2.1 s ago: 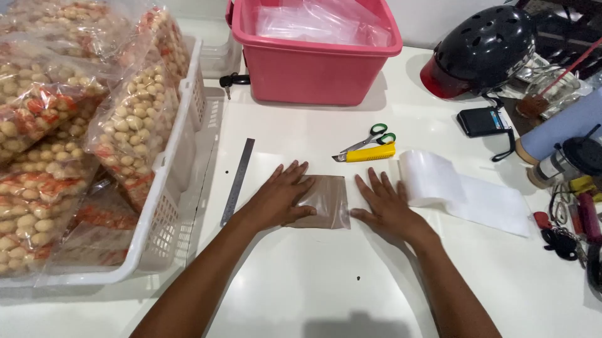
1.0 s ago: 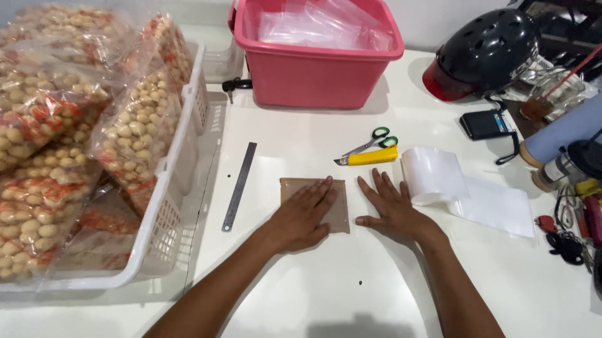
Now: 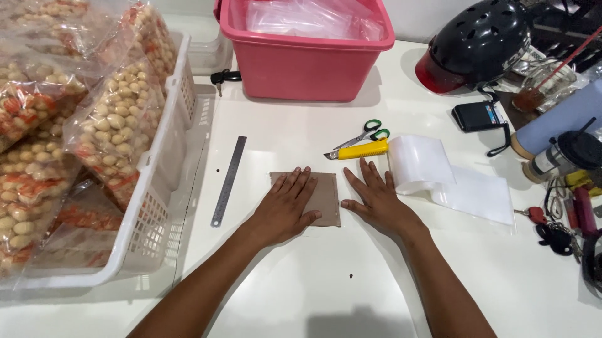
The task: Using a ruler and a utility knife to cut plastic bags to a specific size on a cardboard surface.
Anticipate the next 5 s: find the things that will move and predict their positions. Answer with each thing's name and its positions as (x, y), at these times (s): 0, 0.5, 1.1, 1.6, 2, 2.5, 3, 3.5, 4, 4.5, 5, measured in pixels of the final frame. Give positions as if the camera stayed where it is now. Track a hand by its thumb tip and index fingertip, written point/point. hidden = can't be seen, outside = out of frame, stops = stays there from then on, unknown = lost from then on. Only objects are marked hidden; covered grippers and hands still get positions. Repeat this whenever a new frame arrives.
steel ruler: (229, 181) (229, 181) (227, 184) (236, 189) (241, 194) (278, 185) (329, 194) (327, 203) (333, 212) stops
roll of clear plastic tubing: (420, 165) (420, 165) (420, 165) (420, 165) (420, 165) (420, 165) (420, 165) (420, 165) (420, 165) (420, 165) (421, 149)
left hand: (321, 212)/(315, 182) (281, 167)/(281, 150) (243, 166)/(244, 135) (244, 170)/(228, 141) (249, 178)/(226, 146) (282, 147)/(276, 113) (318, 167)/(311, 154) (325, 180)/(303, 161) (325, 197)/(328, 183) (336, 218)/(329, 185) (336, 218)/(329, 183)
right hand: (340, 202)/(342, 172) (321, 213)/(318, 187) (326, 213)/(324, 188) (329, 210)/(326, 193) (327, 212)/(295, 191) (329, 213)/(298, 193) (318, 207)/(318, 174) (329, 222)/(318, 202) (324, 231)/(324, 201) (348, 221)/(349, 182) (352, 206)/(349, 179)

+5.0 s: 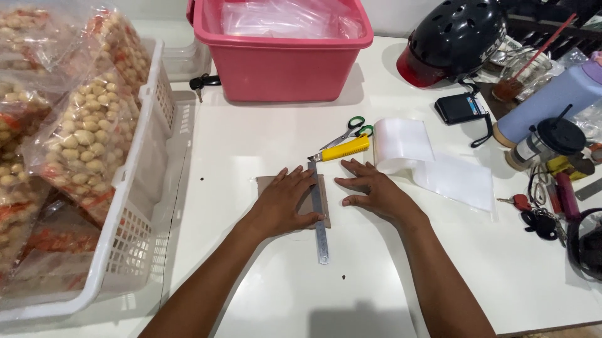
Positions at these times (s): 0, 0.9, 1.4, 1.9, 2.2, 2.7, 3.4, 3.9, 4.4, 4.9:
yellow utility knife: (341, 150) (330, 138) (349, 204) (338, 207) (333, 204) (340, 204) (335, 231) (349, 243) (335, 205) (334, 231)
left hand: (324, 219)/(315, 183) (326, 233)/(315, 188) (326, 238)/(316, 187) stops
right hand: (339, 205)/(335, 178) (329, 141)/(323, 130) (348, 187)/(341, 175) (333, 190)/(331, 180) (329, 195)/(327, 189) (335, 190)/(333, 186) (332, 226)/(328, 220) (347, 238)/(344, 230) (331, 193)/(330, 181) (333, 228)/(328, 216)

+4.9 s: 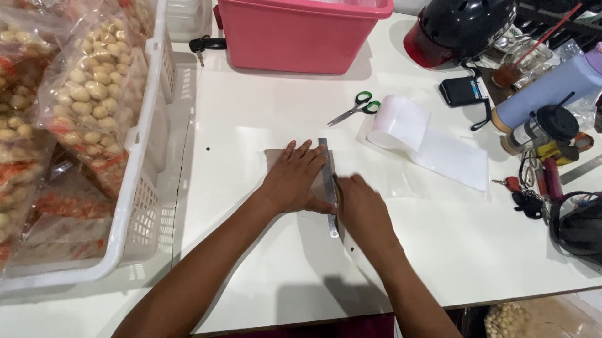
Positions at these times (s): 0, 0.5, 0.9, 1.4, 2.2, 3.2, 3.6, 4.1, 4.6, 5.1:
steel ruler: (328, 187) (328, 186) (328, 187) (324, 191) (306, 171) stops
yellow utility knife: (345, 205) (359, 181) (371, 161) (382, 152) (381, 147) (382, 153) stops
roll of clear plastic tubing: (399, 123) (399, 123) (400, 123) (401, 116) (403, 111) stops
clear plastic bag piece: hidden hidden (287, 171) (284, 171) (275, 157) (301, 158) (311, 150) (317, 153) (317, 142) (318, 141)
left hand: (336, 213)/(326, 160) (337, 213)/(326, 159) (338, 210)/(327, 151) (336, 214)/(326, 153) (317, 193)/(312, 146) (300, 138)/(286, 96) (308, 137)/(273, 93) (294, 136)/(300, 132) (293, 134)/(292, 136) (301, 138)/(299, 139)
right hand: (345, 202)/(339, 191) (370, 206)/(361, 184) (333, 175)/(350, 147) (347, 168)/(358, 139) (346, 154)/(360, 133) (344, 138)/(335, 129) (322, 154)/(325, 152) (344, 140)/(342, 138) (346, 139)/(348, 139) (344, 136)/(346, 131)

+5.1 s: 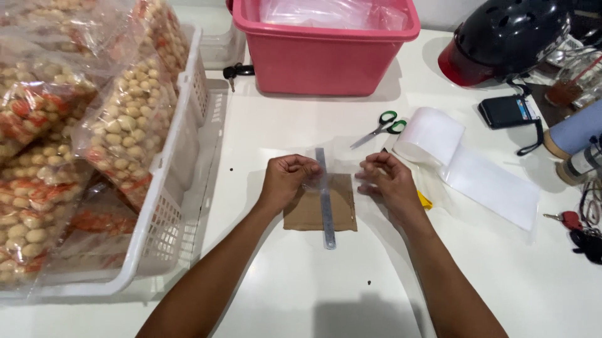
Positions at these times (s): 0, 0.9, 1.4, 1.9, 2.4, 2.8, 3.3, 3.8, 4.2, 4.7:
clear plastic bag piece: (337, 167) (338, 168) (348, 174) (347, 179) (347, 187) (346, 180) (342, 181) (343, 178) (337, 166) (339, 158)
left hand: (319, 164)/(318, 164) (306, 155)/(314, 157) (323, 176)/(318, 169) (322, 181)/(323, 172) (329, 190)/(328, 183) (317, 189)/(338, 165) (328, 184)/(328, 177) (327, 181)/(327, 174) (321, 169)/(319, 163) (330, 174)/(325, 153)
right hand: (364, 164)/(367, 158) (370, 161)/(376, 166) (381, 163)/(382, 168) (378, 179)/(379, 174) (369, 184)/(362, 176) (359, 182)/(360, 159) (351, 187)/(351, 164) (352, 183)/(357, 164) (371, 166)/(392, 145) (341, 180)/(345, 172)

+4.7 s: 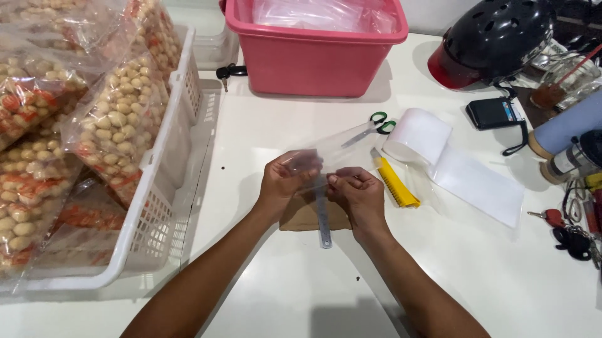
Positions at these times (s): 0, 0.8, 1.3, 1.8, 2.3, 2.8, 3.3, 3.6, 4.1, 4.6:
clear plastic bag piece: (328, 156) (328, 145) (331, 165) (336, 175) (330, 176) (325, 219) (321, 198) (328, 192) (335, 174) (351, 94)
left hand: (320, 172)/(315, 151) (324, 181)/(313, 151) (315, 172)/(313, 162) (315, 167)/(317, 160) (303, 156)/(305, 146) (328, 189)/(333, 183) (309, 162)/(312, 164) (317, 182)/(315, 164) (315, 173)/(310, 160) (304, 156)/(307, 158)
right hand: (331, 177)/(335, 170) (369, 158)/(371, 151) (357, 173)/(365, 147) (350, 179)/(354, 164) (348, 178)/(353, 167) (333, 197)/(330, 190) (363, 180)/(362, 176) (368, 170)/(369, 168) (352, 179)/(354, 164) (372, 111)/(377, 105)

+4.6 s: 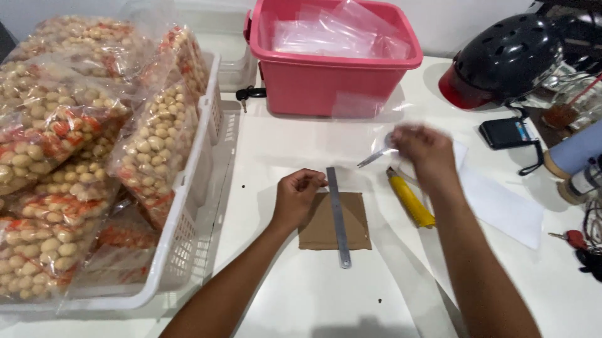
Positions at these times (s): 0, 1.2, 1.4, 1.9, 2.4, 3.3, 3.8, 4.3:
steel ruler: (338, 217) (338, 217) (340, 217) (324, 200) (318, 197) (320, 199) (328, 201) (329, 200)
yellow utility knife: (410, 199) (410, 199) (410, 199) (410, 199) (410, 199) (407, 198) (397, 205) (399, 206)
left hand: (323, 176)/(325, 178) (326, 192)/(333, 190) (358, 231)/(352, 196) (339, 244)/(336, 198) (335, 254)/(334, 194) (336, 257)/(332, 193) (344, 259)/(341, 193) (342, 237)/(334, 190)
right hand: (390, 133)/(394, 127) (397, 195)/(394, 187) (374, 227)/(373, 197) (378, 225)/(379, 196) (377, 225)/(378, 194) (379, 223)/(379, 205) (360, 213)/(354, 207) (362, 230)/(354, 209)

